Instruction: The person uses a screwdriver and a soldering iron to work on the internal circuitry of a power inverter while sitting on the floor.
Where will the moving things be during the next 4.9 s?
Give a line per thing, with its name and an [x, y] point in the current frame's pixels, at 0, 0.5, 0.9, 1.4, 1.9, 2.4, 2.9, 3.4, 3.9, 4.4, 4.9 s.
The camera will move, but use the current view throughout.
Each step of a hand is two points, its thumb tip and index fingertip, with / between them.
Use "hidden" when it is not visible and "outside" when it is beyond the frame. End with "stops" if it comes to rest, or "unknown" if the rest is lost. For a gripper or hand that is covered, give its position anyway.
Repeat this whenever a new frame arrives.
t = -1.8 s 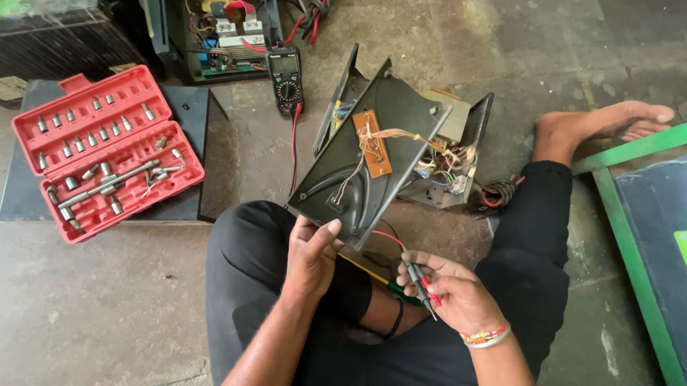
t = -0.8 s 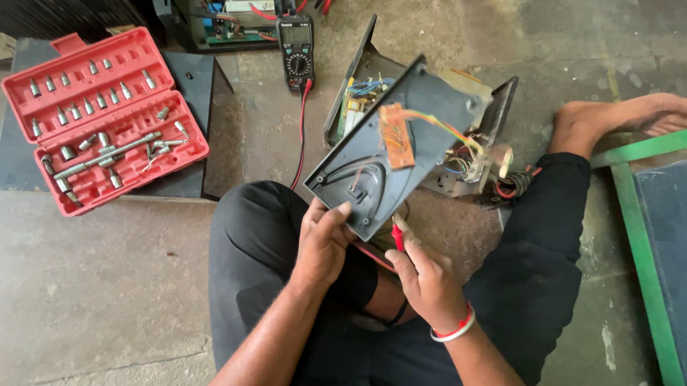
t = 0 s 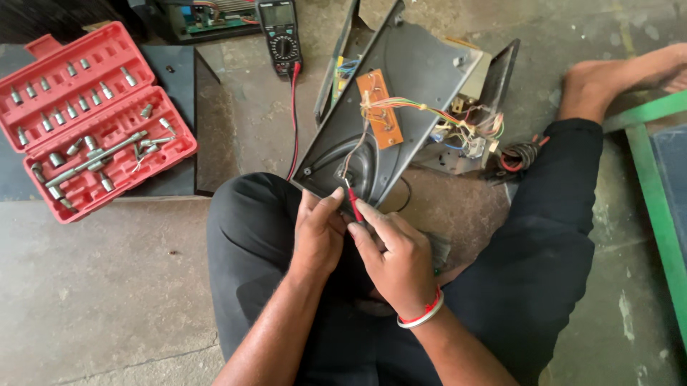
black inverter front panel with small orange circuit board: [384, 118] [391, 110] [392, 110] [392, 112] [389, 112] [399, 136] [398, 133] [389, 128] [372, 122] [378, 125] [405, 160]
red multimeter probe: [355, 207] [357, 205] [359, 205] [360, 205] [361, 204] [362, 203] [361, 204] [351, 194] [328, 191] [332, 190] [359, 205]
grey multimeter probe: hidden hidden hidden hidden hidden hidden hidden hidden hidden [394, 222] [404, 236]
left hand: [338, 194]/[336, 167] [335, 192]/[337, 167] [337, 192]/[338, 167] [336, 192]/[336, 165] [334, 194]/[333, 165] [343, 190]/[335, 160] [359, 196]/[340, 163] [358, 197]/[330, 158] [335, 194]/[310, 159] [340, 196]/[310, 158] [365, 212]/[340, 174]
right hand: [354, 226]/[359, 202] [354, 227]/[362, 200] [357, 227]/[364, 199] [359, 226]/[364, 200] [366, 221]/[365, 199] [368, 221]/[369, 201] [364, 219]/[367, 201] [371, 222]/[372, 209] [361, 223]/[362, 217] [396, 232]/[392, 229] [404, 244]/[403, 207]

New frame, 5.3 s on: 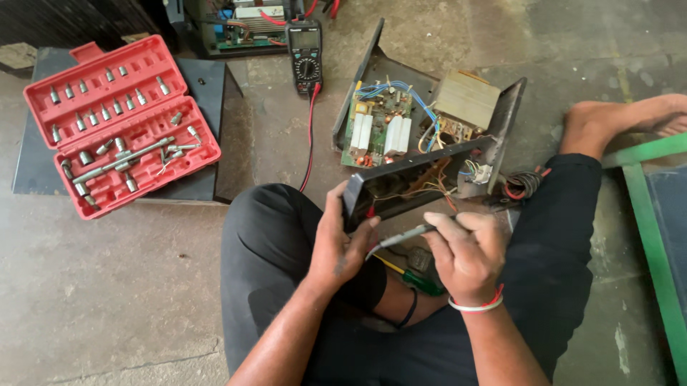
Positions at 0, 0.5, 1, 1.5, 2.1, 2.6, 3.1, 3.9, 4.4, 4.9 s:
black inverter front panel with small orange circuit board: [419, 180] [398, 158] [449, 172] [462, 192] [456, 196] [456, 198] [453, 198] [447, 205] stops
red multimeter probe: [371, 214] [354, 216] [390, 219] [407, 229] [407, 230] [405, 232] stops
grey multimeter probe: [410, 234] [533, 205] [582, 236] [472, 211] [475, 210] [471, 211] [467, 207] stops
left hand: [376, 220]/[358, 184] [361, 221]/[331, 187] [394, 226]/[375, 187] [408, 238]/[396, 203] [408, 239]/[397, 201] [408, 242]/[396, 203] [407, 241]/[396, 210] [413, 245]/[400, 209] [411, 244]/[396, 223] [411, 243]/[397, 214]
right hand: [428, 227]/[436, 214] [562, 184]/[578, 180] [561, 223]/[550, 219] [435, 209]/[447, 202] [438, 212]/[447, 205] [437, 216]/[446, 207] [437, 216]/[442, 204] stops

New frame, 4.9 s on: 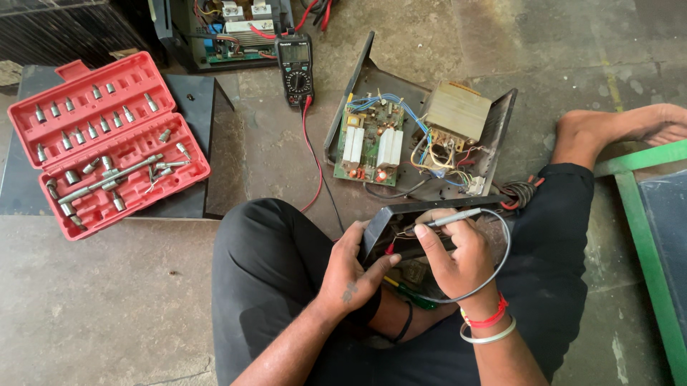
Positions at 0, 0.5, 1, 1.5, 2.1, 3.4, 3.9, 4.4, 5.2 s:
left hand: [398, 259]/[383, 229] [397, 259]/[382, 233] [398, 258]/[380, 223] [397, 258]/[385, 229] [397, 257]/[385, 227] [395, 257]/[377, 214] [397, 255]/[384, 220] stops

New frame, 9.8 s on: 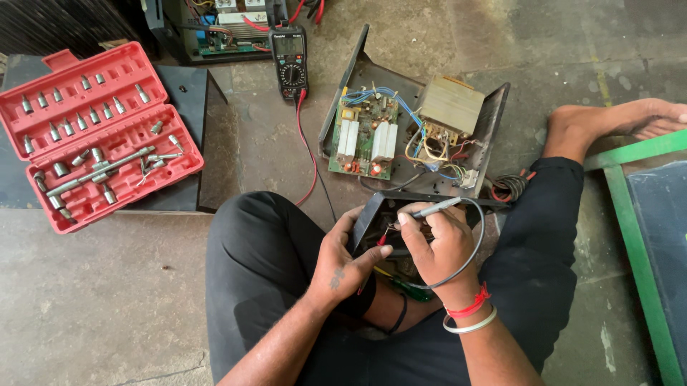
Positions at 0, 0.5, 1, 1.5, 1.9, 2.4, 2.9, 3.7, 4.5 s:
left hand: [389, 250]/[373, 208] [390, 251]/[375, 210] [389, 250]/[375, 211] [388, 249]/[375, 210] [390, 248]/[375, 211] [390, 249]/[374, 213] [390, 250]/[374, 215] [389, 248]/[381, 223] [389, 248]/[379, 219]

